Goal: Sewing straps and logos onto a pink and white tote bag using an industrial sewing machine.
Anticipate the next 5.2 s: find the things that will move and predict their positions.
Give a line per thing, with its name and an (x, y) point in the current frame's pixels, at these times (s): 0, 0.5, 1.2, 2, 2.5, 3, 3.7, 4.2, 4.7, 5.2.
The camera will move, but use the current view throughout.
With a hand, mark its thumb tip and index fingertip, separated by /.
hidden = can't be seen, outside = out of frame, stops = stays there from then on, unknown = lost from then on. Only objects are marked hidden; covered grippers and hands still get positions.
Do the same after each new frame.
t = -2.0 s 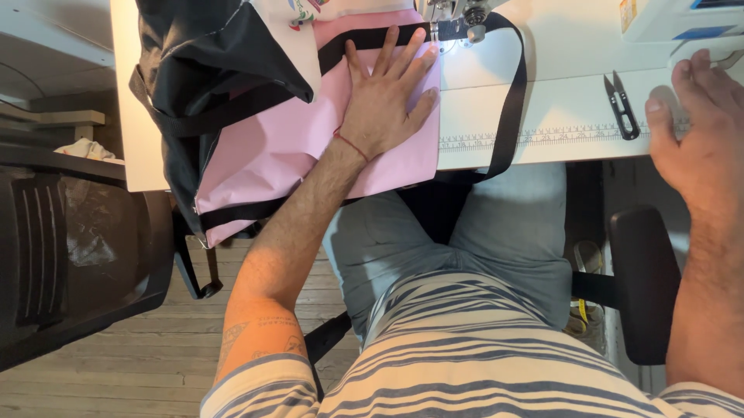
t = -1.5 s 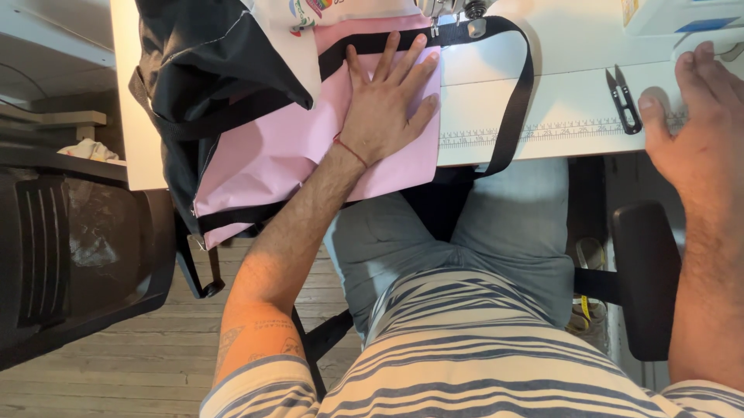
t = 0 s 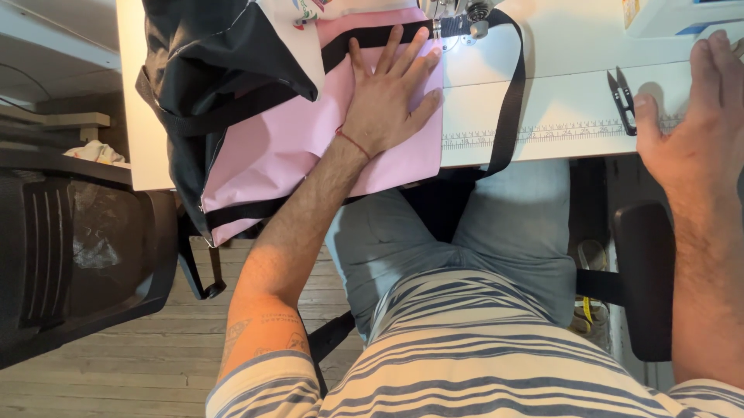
pink, white and black tote bag: (285, 102) (281, 104) (283, 105) (285, 103) (284, 92) (277, 87) (207, 95) stops
black thread snips: (623, 103) (623, 103) (623, 103) (623, 103) (623, 103) (623, 103) (525, 80) (442, 67) (436, 57) (449, 68)
left hand: (437, 95)/(432, 53) (436, 100)/(433, 57) (438, 100)/(433, 57) (440, 107)/(438, 64) (439, 108)/(438, 63) (432, 120)/(437, 71) (389, 81)/(383, 73) (398, 67)/(392, 64) (418, 64)/(409, 60) (415, 65)/(407, 61)
right hand: (657, 114)/(699, 69) (656, 113)/(687, 74) (658, 113)/(695, 70) (688, 76)/(716, 56) unknown

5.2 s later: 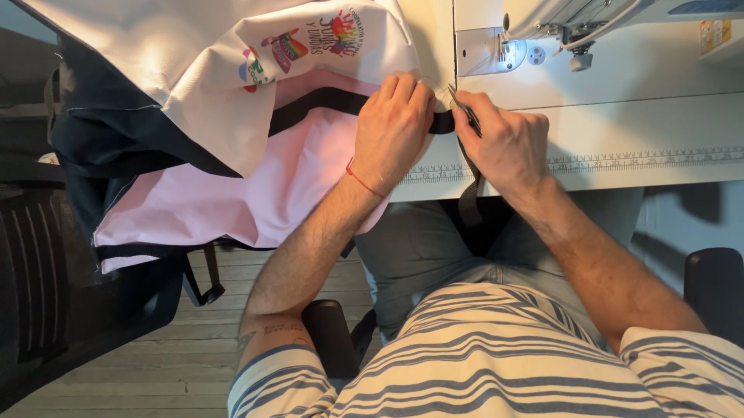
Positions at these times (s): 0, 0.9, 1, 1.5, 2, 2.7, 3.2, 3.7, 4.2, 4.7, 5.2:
pink, white and black tote bag: (232, 134) (241, 130) (246, 128) (284, 115) (328, 83) (454, 150) (509, 175) (511, 183) (524, 188) (516, 197) (511, 202)
black thread snips: (465, 110) (467, 109) (487, 105) (499, 116) (531, 122) (553, 105) (703, 229) (675, 240) (662, 240) (673, 236) (684, 232)
left hand: (431, 104)/(423, 100) (429, 104)/(423, 101) (426, 95)/(423, 91) (409, 194)/(391, 152) (388, 143)/(399, 120) (497, 245)/(532, 242) (415, 204)/(409, 208) (395, 161)/(417, 167) (420, 188)/(414, 193) (401, 164)/(401, 185) (409, 178)/(410, 187)
right hand: (455, 114)/(462, 100) (455, 107)/(458, 94) (473, 115)/(484, 87) (473, 122)/(491, 109) (519, 130)/(513, 132) (504, 132)/(540, 128) (641, 198)/(666, 231) (610, 235)/(634, 252) (626, 231)/(655, 254) (603, 230)/(648, 226) (612, 252)/(686, 261)

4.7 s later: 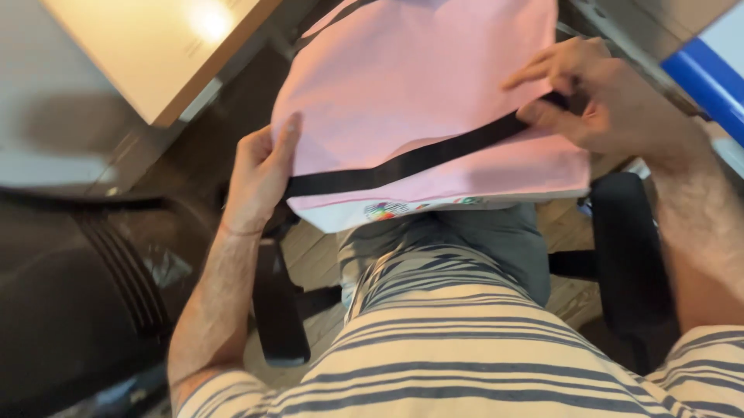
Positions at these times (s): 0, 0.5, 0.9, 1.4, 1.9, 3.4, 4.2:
pink, white and black tote bag: (418, 110) (419, 118) (401, 116) (408, 111) (403, 94) (405, 121) (388, 149)
black thread snips: (616, 95) (627, 84) (665, 104) (638, 110) (624, 101) outside hidden
left hand: (291, 117)/(309, 137) (295, 130)/(311, 138) (281, 131)/(291, 130) (281, 134)/(289, 130) (500, 165)/(519, 97) (523, 175)/(531, 163) (510, 168)/(509, 148)
right hand: (527, 114)/(572, 93) (562, 134)/(637, 117) (595, 157)/(673, 132) (580, 166)/(642, 141) (566, 160)/(620, 136) outside (533, 160)/(538, 144)

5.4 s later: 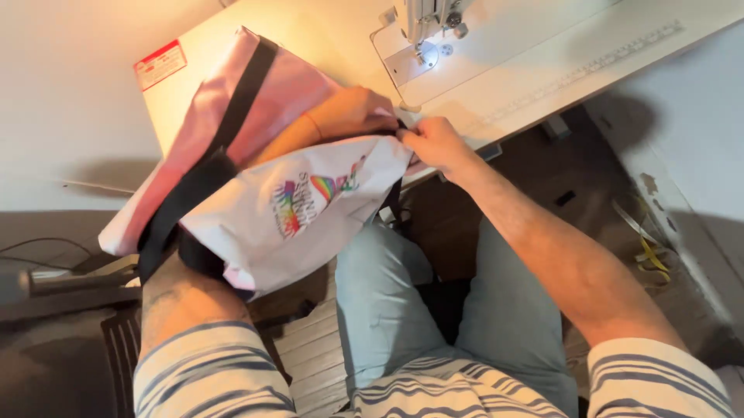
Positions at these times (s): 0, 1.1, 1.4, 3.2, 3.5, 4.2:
pink, white and black tote bag: (265, 168) (201, 164) (202, 164) (201, 156) stops
right hand: (401, 132)/(398, 141) (383, 160)/(362, 131) (374, 162)/(360, 128) (367, 165)/(369, 113) (364, 162)/(364, 110) (367, 176)/(362, 126)

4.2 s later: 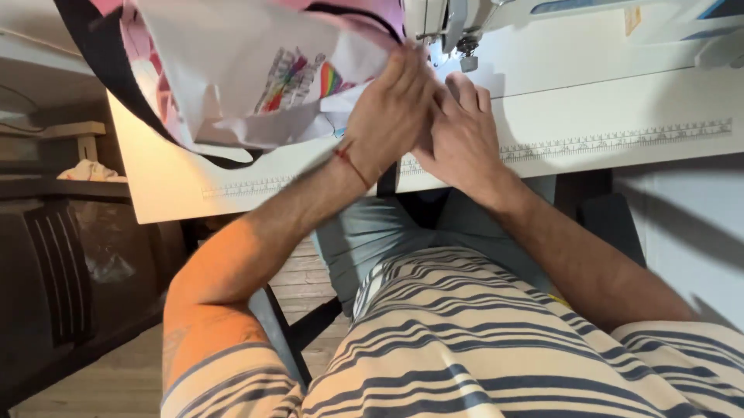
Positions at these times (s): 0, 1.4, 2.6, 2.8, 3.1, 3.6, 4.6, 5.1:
pink, white and black tote bag: (250, 70) (249, 75) (253, 80) (249, 81) (248, 83) (241, 85) (236, 85) (233, 84)
left hand: (417, 111)/(420, 70) (410, 103)/(405, 61) (404, 102)/(403, 63) (404, 101)/(402, 63) (404, 101)/(401, 63) (411, 100)/(401, 60) stops
right hand: (410, 141)/(422, 88) (432, 133)/(421, 83) (430, 130)/(419, 83) (430, 131)/(418, 83) (428, 131)/(419, 83) (620, 87)/(640, 60) (642, 106)/(669, 71) (652, 105)/(677, 71)

